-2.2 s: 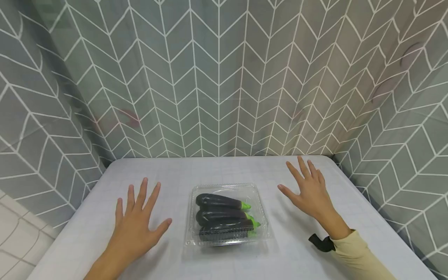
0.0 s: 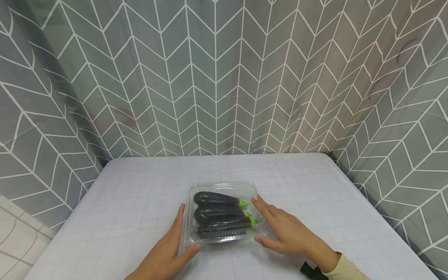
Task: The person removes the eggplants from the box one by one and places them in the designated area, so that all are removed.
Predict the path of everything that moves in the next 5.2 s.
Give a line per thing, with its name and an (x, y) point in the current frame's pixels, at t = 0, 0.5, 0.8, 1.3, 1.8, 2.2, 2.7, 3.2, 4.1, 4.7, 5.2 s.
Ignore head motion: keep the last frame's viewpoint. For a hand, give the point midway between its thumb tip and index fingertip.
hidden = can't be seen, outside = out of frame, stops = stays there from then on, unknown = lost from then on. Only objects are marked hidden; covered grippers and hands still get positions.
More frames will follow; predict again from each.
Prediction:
clear plastic hinged box lid: (224, 209) (223, 208) (223, 207) (223, 207) (223, 206) (223, 202) (223, 192) (223, 175) (223, 158) (221, 157) (221, 164)
right hand: (253, 220) (254, 220) (254, 219) (255, 218) (255, 217) (255, 215) (258, 201) (256, 191) (253, 182) stops

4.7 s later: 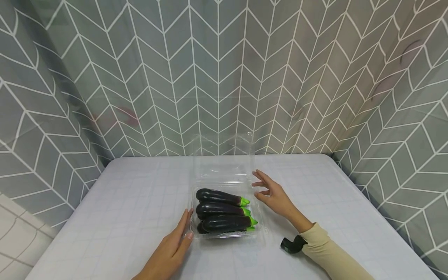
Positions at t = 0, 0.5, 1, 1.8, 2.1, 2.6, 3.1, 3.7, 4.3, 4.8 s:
clear plastic hinged box lid: (223, 157) (223, 164) (222, 168) stops
right hand: (254, 183) (253, 185) (252, 187) (253, 184) (242, 194) (230, 214) (226, 224) (226, 226) (226, 225) (229, 219)

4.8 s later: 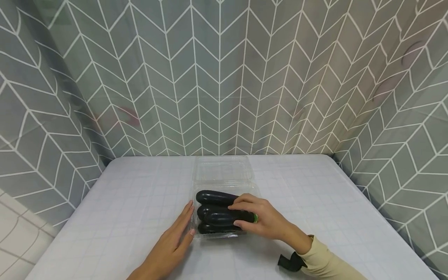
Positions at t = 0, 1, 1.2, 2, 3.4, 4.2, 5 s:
dark purple eggplant: (232, 217) (240, 197) (242, 192) (249, 177) (259, 157) (263, 154) (264, 160)
right hand: (230, 219) (241, 199) (242, 195) (250, 178) (259, 158) (265, 153) (266, 159)

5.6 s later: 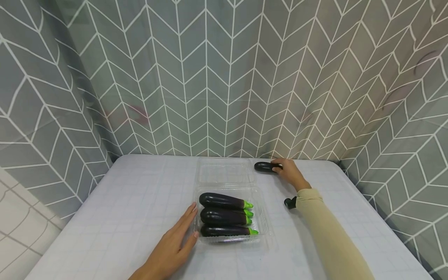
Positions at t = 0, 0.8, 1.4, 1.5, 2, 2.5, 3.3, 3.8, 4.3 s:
right hand: (272, 166) (274, 169) (272, 170) (273, 169) (266, 166) (257, 173) (243, 192) (234, 205) (229, 217)

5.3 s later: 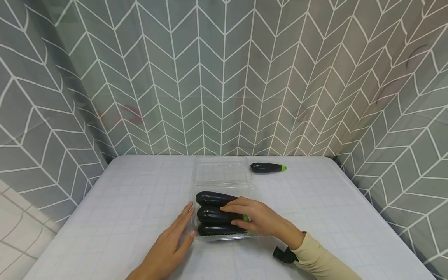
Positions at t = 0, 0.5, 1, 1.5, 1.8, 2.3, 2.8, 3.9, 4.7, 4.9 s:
dark purple eggplant: (223, 215) (223, 215) (224, 216) (224, 217) (224, 216) (225, 215) (226, 214) (233, 205) (237, 199) (239, 197)
right hand: (225, 220) (225, 219) (227, 218) (225, 219) (225, 218) (226, 216) (228, 216) (235, 207) (239, 202) (241, 200)

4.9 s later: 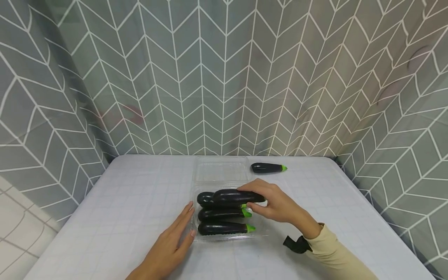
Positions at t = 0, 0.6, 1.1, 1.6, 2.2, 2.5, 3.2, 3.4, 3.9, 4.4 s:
dark purple eggplant: (239, 197) (243, 191) (248, 185) (254, 180) (260, 174) (263, 171) (267, 168) (268, 167) stops
right hand: (241, 199) (246, 193) (250, 188) (256, 182) (263, 176) (266, 174) (270, 169) (271, 169) (274, 169) (276, 170)

